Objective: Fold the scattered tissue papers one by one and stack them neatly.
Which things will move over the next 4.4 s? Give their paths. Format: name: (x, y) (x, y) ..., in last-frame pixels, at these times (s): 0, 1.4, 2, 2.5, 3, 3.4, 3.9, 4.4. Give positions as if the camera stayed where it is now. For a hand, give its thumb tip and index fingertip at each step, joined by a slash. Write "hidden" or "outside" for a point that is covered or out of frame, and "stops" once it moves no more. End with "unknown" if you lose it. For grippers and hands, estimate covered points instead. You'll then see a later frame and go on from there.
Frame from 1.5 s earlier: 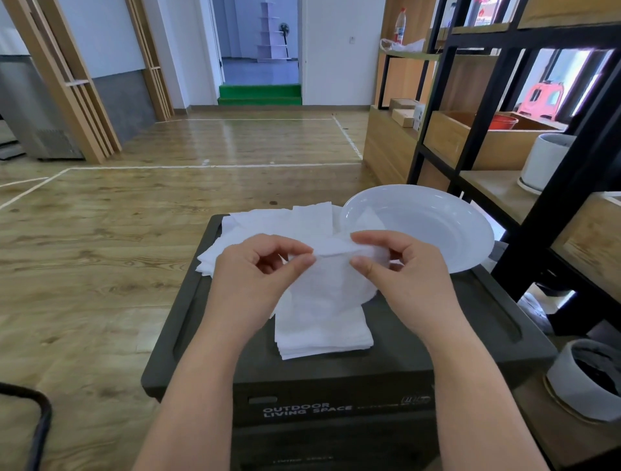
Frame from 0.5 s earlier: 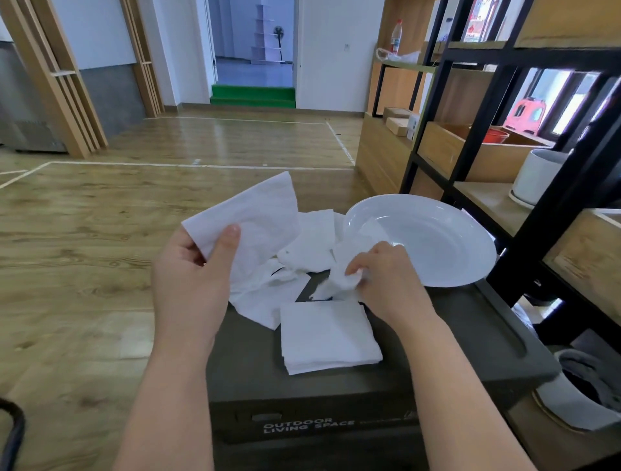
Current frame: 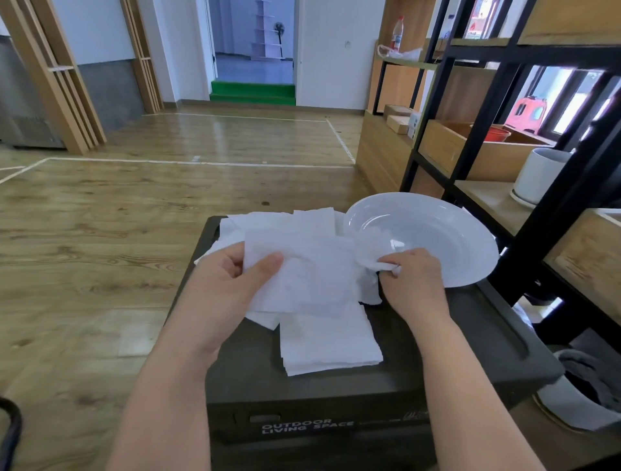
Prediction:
white tissue: (299, 272) (376, 336) (376, 336) (376, 336) (376, 336) hidden hidden hidden
white tissue: (374, 251) (409, 255) (432, 267) (407, 303) (363, 308) (351, 330) (344, 337) (353, 337)
left hand: (280, 254)/(290, 250) (289, 296)/(274, 299) (360, 295)/(352, 203) (321, 263)/(325, 275) (312, 269)/(318, 272) (288, 286)/(282, 297) (288, 307)/(279, 318) (287, 286)/(269, 292)
right hand: (393, 267)/(378, 264) (388, 284)/(395, 274) (374, 262)/(367, 259) (358, 260)/(355, 244) (357, 274)/(362, 257) (356, 294)/(352, 290) (358, 307)/(356, 301) (395, 247)/(396, 238)

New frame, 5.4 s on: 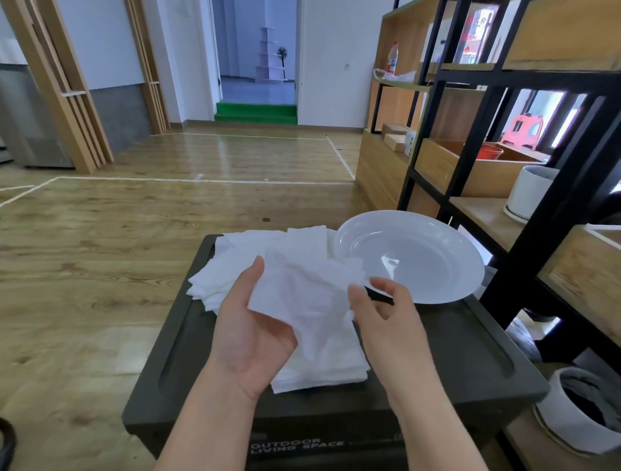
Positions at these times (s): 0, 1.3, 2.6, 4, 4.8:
white tissue: (306, 296) (343, 307) (312, 342) (318, 360) (318, 360)
white tissue: (343, 296) (343, 296) (343, 296) (331, 288) (330, 302)
left hand: (271, 257)/(302, 249) (320, 301)/(312, 264) (277, 310)/(267, 335) (307, 264)/(327, 268) (329, 292)/(326, 260)
right hand: (351, 278)/(363, 271) (369, 288)/(364, 273) (332, 309)/(342, 312) (357, 255)/(344, 243) (353, 278)/(336, 277)

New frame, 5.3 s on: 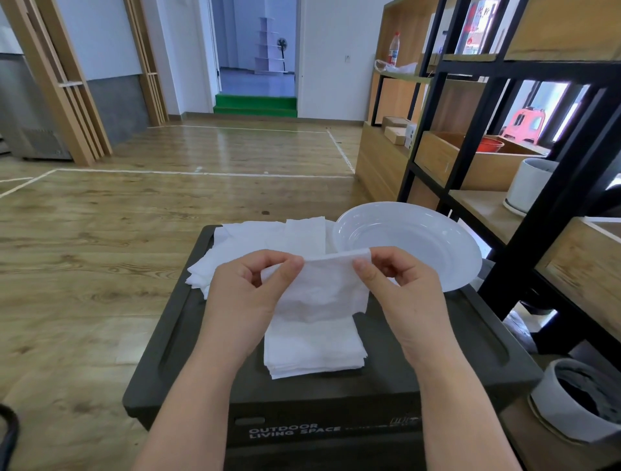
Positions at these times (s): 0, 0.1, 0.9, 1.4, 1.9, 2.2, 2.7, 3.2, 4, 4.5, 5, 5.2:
white tissue: (320, 285) (315, 294) (315, 318) (311, 330) (303, 333) (295, 334) (295, 334) (295, 334) hidden hidden hidden hidden
white tissue: hidden hidden (223, 264) (223, 264) (223, 264) (226, 263) (231, 259) (237, 267) (311, 321) (310, 338) (304, 340) (304, 340)
left hand: (301, 259)/(306, 260) (304, 260)/(307, 264) (285, 283)/(267, 313) (276, 310)/(257, 328) (279, 311)/(265, 322) (238, 261)/(223, 246) (215, 273)/(220, 273) (220, 247)/(227, 248) (286, 275)/(277, 305) (276, 298)/(265, 318) (255, 277)/(241, 271) (240, 273)/(227, 258)
right hand: (354, 259)/(359, 250) (348, 261)/(370, 234) (347, 279)/(362, 311) (337, 300)/(341, 311) (329, 304)/(330, 294) (315, 318)/(311, 312) (316, 319)/(312, 314) (316, 297)/(315, 295) (334, 280)/(333, 300) (334, 294)/(345, 307) (332, 296)/(345, 289) (336, 279)/(344, 278)

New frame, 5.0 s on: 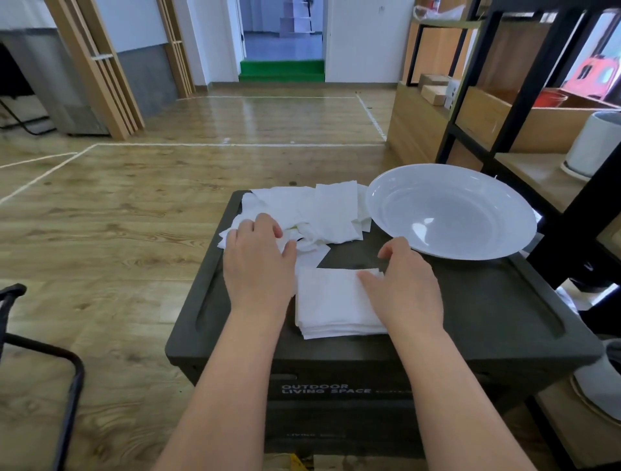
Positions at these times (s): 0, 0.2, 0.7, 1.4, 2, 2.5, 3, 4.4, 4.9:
white tissue: hidden hidden (272, 225) (343, 250) (340, 291) (333, 294) (334, 294) hidden hidden
white tissue: hidden hidden hidden hidden hidden hidden hidden (344, 251) (356, 257)
left hand: (286, 239)/(272, 232) (270, 235)/(257, 221) (270, 209)/(273, 215) (314, 238)/(314, 260) (305, 267)/(302, 286) (313, 286)/(293, 297) (285, 225)/(268, 209) (332, 193)/(323, 162) (344, 227)/(344, 228)
right hand: (366, 260)/(380, 253) (372, 241)/(380, 241) (368, 242)/(372, 241) (372, 231)/(362, 246) (368, 264)/(380, 280) (369, 271)/(366, 263) (366, 273)/(362, 269) (366, 223)/(360, 224) (375, 215)/(394, 199)

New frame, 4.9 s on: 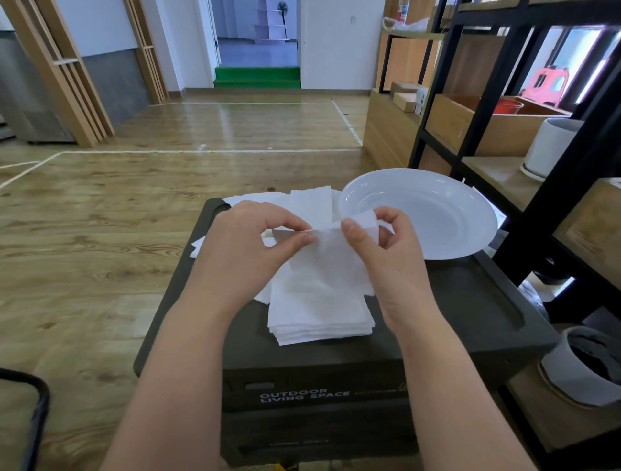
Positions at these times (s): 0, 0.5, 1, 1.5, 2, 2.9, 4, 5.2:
white tissue: (325, 262) (319, 263) (314, 296) (295, 302) (295, 302) (295, 302) hidden hidden
white tissue: hidden hidden hidden hidden (230, 234) (319, 268) (313, 308) (313, 308)
white tissue: hidden hidden hidden hidden hidden hidden (225, 235) (298, 249)
left hand: (313, 233)/(313, 234) (293, 229)/(297, 240) (290, 264)/(272, 269) (250, 242)/(229, 225) (217, 238)/(224, 236) (291, 249)/(286, 272) (228, 244)/(210, 235) (274, 216)/(282, 231)
right hand: (343, 221)/(362, 204) (342, 234)/(334, 244) (344, 271)/(357, 287) (311, 283)/(305, 276) (310, 283)/(303, 278) (337, 245)/(347, 270) (333, 254)/(355, 256) (304, 248)/(326, 216)

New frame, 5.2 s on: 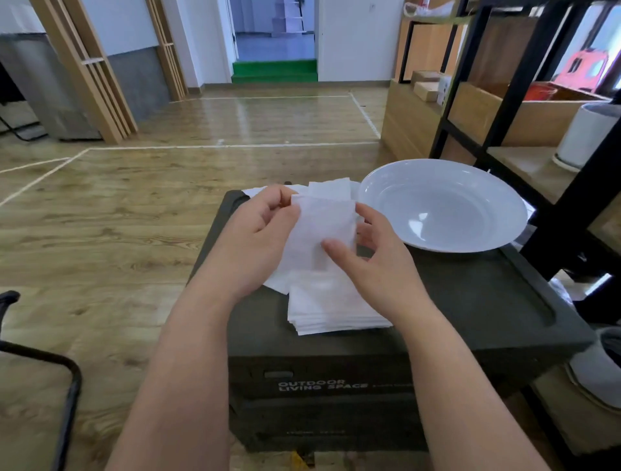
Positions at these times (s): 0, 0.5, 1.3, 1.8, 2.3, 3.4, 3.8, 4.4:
white tissue: (318, 238) (334, 264) (323, 285) (323, 285) (323, 285) hidden hidden hidden
white tissue: (283, 254) (283, 254) (283, 254) (290, 248) (305, 206) (329, 287) (315, 289) (315, 289)
white tissue: hidden hidden hidden hidden hidden (277, 242) (299, 228) (333, 205)
left hand: (295, 204)/(302, 220) (304, 238)/(294, 260) (283, 252)/(270, 259) (277, 261)/(274, 250) (290, 194)/(293, 195) (302, 269)/(284, 269) (303, 245)/(296, 240) (331, 191)/(330, 194)
right hand: (324, 237)/(346, 205) (359, 243)/(371, 271) (356, 255)/(369, 247) (332, 276)/(332, 272) (330, 238)/(354, 203) (358, 256)/(370, 253) (328, 269)/(329, 267) (338, 242)/(349, 229)

